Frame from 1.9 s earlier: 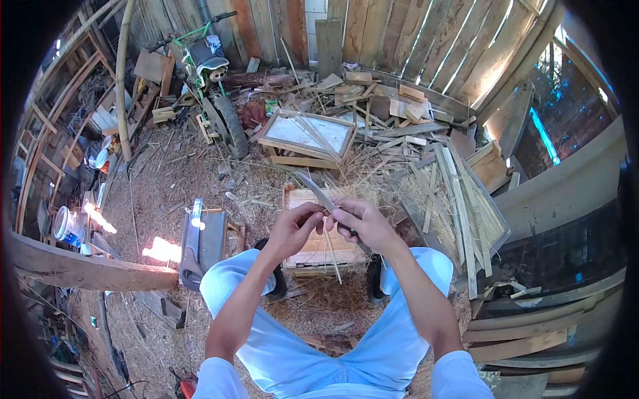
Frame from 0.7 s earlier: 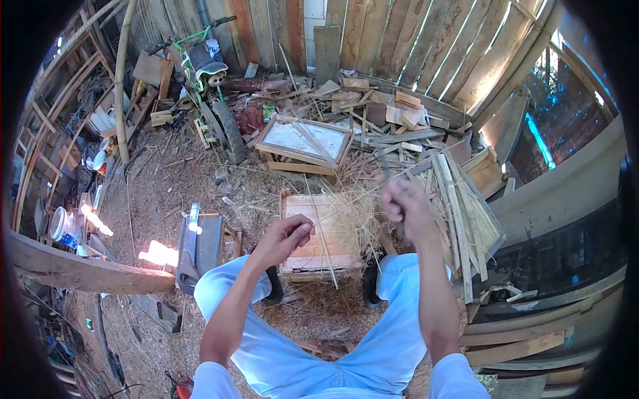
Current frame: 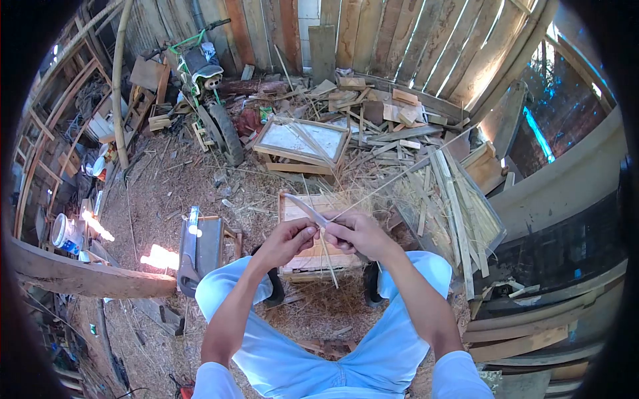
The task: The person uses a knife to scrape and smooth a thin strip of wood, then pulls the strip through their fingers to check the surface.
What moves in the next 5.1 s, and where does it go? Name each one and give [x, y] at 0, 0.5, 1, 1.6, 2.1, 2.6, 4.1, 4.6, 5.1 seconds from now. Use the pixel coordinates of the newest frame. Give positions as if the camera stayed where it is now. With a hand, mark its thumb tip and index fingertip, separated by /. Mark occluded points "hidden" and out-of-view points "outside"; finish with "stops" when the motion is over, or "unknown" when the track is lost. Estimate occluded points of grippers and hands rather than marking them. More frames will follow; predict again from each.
knife with dark handle: [319, 219] [382, 185] [413, 173] [347, 195] [399, 173] [381, 188] [364, 186] [405, 172] [340, 199]
thin wood strip: [393, 180] [384, 185] [368, 188] [381, 177] [363, 186] [379, 183] [368, 189] [362, 186] [385, 186]
left hand: [316, 228]/[317, 238] [307, 227]/[307, 237] [290, 222]/[291, 225] [306, 219]/[306, 222] [282, 219]/[285, 217] [301, 210]/[303, 205] [296, 207]/[294, 202] [296, 213]/[293, 211] [313, 214]/[311, 212]
right hand: [332, 220]/[323, 222] [386, 182]/[374, 181] [415, 169]/[403, 165] [348, 200]/[336, 201] [403, 172]/[389, 167] [382, 180]/[368, 176] [372, 186]/[359, 182] [409, 169]/[398, 161] [343, 202]/[332, 202]

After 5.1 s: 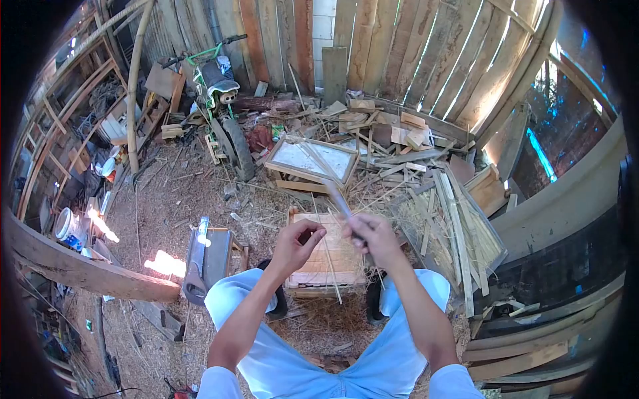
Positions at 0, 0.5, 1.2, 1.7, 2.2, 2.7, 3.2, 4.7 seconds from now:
knife with dark handle: [349, 217] [346, 219] [373, 213] [345, 226] [386, 202] [337, 228] [336, 232] [396, 209]
left hand: [323, 231]/[322, 229] [324, 231]/[325, 232] [324, 237]/[323, 240] [326, 238]/[325, 243] [320, 240]/[319, 248] [324, 238]/[322, 249] [325, 239]/[322, 252] [319, 240]/[314, 254]
right hand: [352, 220]/[342, 220] [347, 224]/[338, 223] [374, 209]/[363, 210] [352, 224]/[340, 223] [389, 203]/[377, 204] [342, 232]/[331, 231] [341, 236]/[330, 237] [393, 204]/[381, 204]

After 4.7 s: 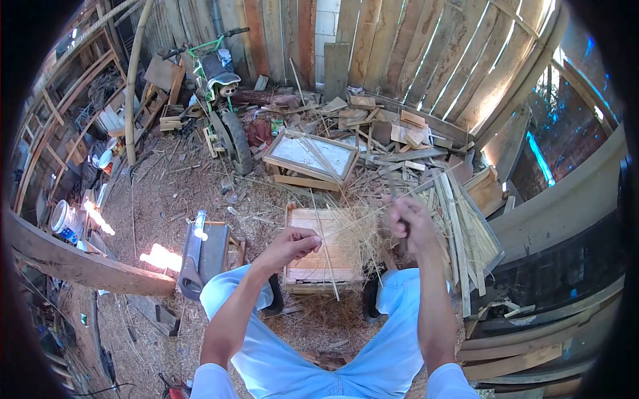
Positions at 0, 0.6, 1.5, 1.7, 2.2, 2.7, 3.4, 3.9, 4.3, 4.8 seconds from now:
knife with dark handle: [398, 207] [344, 219] [362, 219] [382, 207] [379, 208] [353, 220] [425, 196] [346, 223] [385, 207] [426, 203]
thin wood strip: [384, 207] [391, 205] [393, 204] [386, 201] [386, 204] [393, 201] [373, 205] [398, 206] [384, 206] [377, 212]
left hand: [321, 237]/[315, 250] [322, 231]/[321, 231] [326, 234]/[324, 233] [319, 231]/[318, 229] [318, 232]/[316, 231] [324, 234]/[322, 232] [303, 230]/[302, 229] [326, 233]/[323, 233] [314, 232]/[311, 232] [301, 235]/[300, 233]
right hand: [396, 202]/[384, 202] [347, 220]/[336, 219] [365, 214]/[354, 217] [383, 204]/[371, 203] [382, 203]/[371, 204] [357, 219]/[345, 217] [430, 190]/[420, 184] [350, 224]/[338, 225] [391, 204]/[379, 204] [431, 195]/[421, 191]

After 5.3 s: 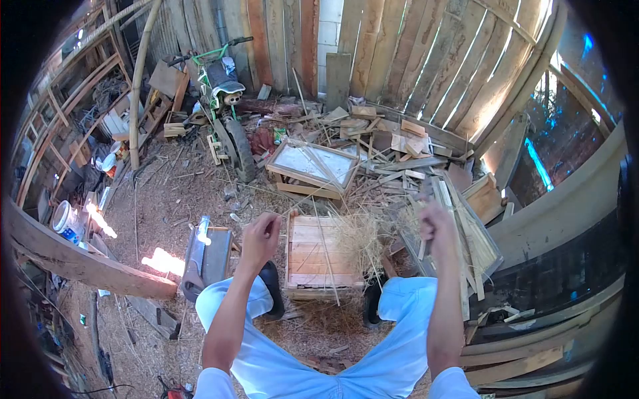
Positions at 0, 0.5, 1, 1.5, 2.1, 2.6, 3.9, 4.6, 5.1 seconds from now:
knife with dark handle: [427, 211] [343, 221] [401, 211] [426, 215] [378, 215] [413, 211] [411, 214] [336, 235] [349, 228]
thin wood strip: [349, 210] [393, 207] [378, 211] [357, 217] [385, 208] [373, 214] [377, 214] [400, 206] [397, 209]
left hand: [279, 219]/[277, 218] [324, 232]/[322, 232] [307, 237]/[304, 238] [282, 227]/[281, 230] [314, 236]/[315, 240] [303, 239]/[302, 243] [308, 239]/[307, 243] [333, 237]/[336, 242] [333, 240]/[331, 246]
right hand: [429, 204]/[422, 197] [347, 223]/[337, 220] [403, 203]/[393, 196] [426, 204]/[418, 197] [381, 209]/[376, 216] [412, 201]/[405, 194] [413, 199]/[402, 196] [341, 236]/[333, 233] [353, 227]/[345, 230]

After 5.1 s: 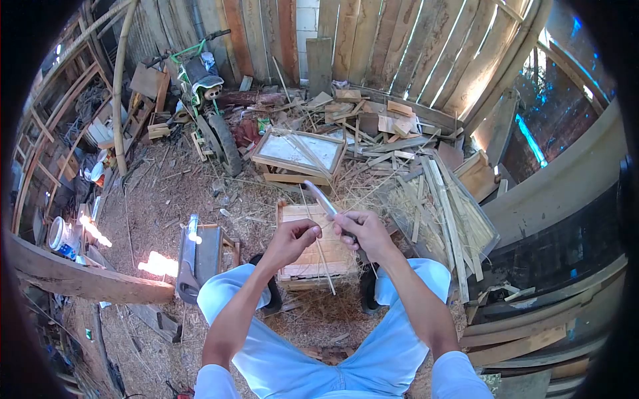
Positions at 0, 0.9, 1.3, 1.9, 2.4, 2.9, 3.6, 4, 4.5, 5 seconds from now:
knife with dark handle: [335, 215] [429, 195] [329, 215] [385, 220] [367, 212] [356, 206] [381, 184] [320, 221] [345, 204] [343, 207]
thin wood strip: [384, 193] [294, 137] [304, 217] [257, 203] [252, 192] [264, 192] [344, 173] [377, 191] [371, 187] [376, 190]
left hand: [320, 229]/[319, 236] [269, 214]/[274, 216] [303, 196]/[305, 195] [211, 189]/[215, 189] [259, 193]/[259, 190] [291, 207]/[287, 201] [289, 212]/[289, 209] [312, 221]/[313, 219] stops
right hand: [339, 215]/[331, 218] [433, 184]/[425, 182] [323, 223]/[325, 226] [384, 227]/[386, 229] [366, 218]/[367, 219] [352, 207]/[357, 209] [384, 189]/[380, 178] [323, 221]/[313, 223] [346, 202]/[334, 201] [345, 202]/[335, 206]

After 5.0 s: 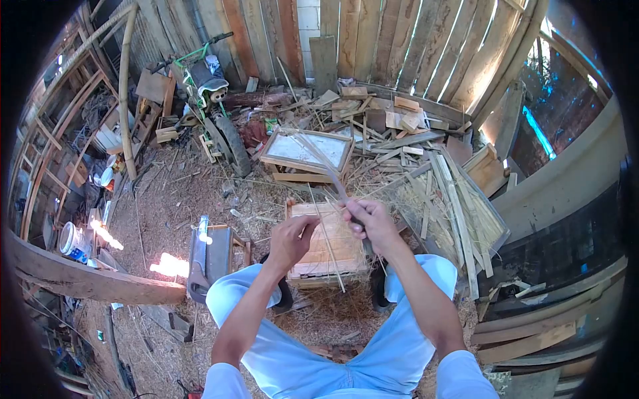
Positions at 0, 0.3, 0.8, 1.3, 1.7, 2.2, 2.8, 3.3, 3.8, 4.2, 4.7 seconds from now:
knife with dark handle: [349, 204] [379, 193] [447, 178] [338, 210] [347, 206] [428, 185] [334, 211] [369, 197] [389, 209] [349, 204] [379, 194]
thin wood strip: [381, 187] [368, 196] [341, 198] [390, 185] [388, 188] [362, 194] [391, 186] [383, 192] [375, 195] [389, 186] [381, 189]
left hand: [317, 222]/[318, 218] [302, 221]/[302, 218] [274, 219]/[273, 217] [326, 218]/[326, 214] [322, 221]/[321, 222] [291, 227]/[291, 227] [323, 220]/[322, 218] [316, 224]/[315, 223] [303, 223]/[302, 221] [317, 221]/[319, 215] [307, 221]/[309, 218]
right hand: [351, 200]/[341, 204] [382, 186]/[371, 188] [449, 166]/[441, 161] [338, 207]/[327, 206] [351, 201]/[341, 206] [434, 171]/[423, 170] [337, 208]/[330, 209] [373, 193]/[363, 196] [387, 196]/[378, 195] [349, 202]/[339, 206] [382, 188]/[369, 188]

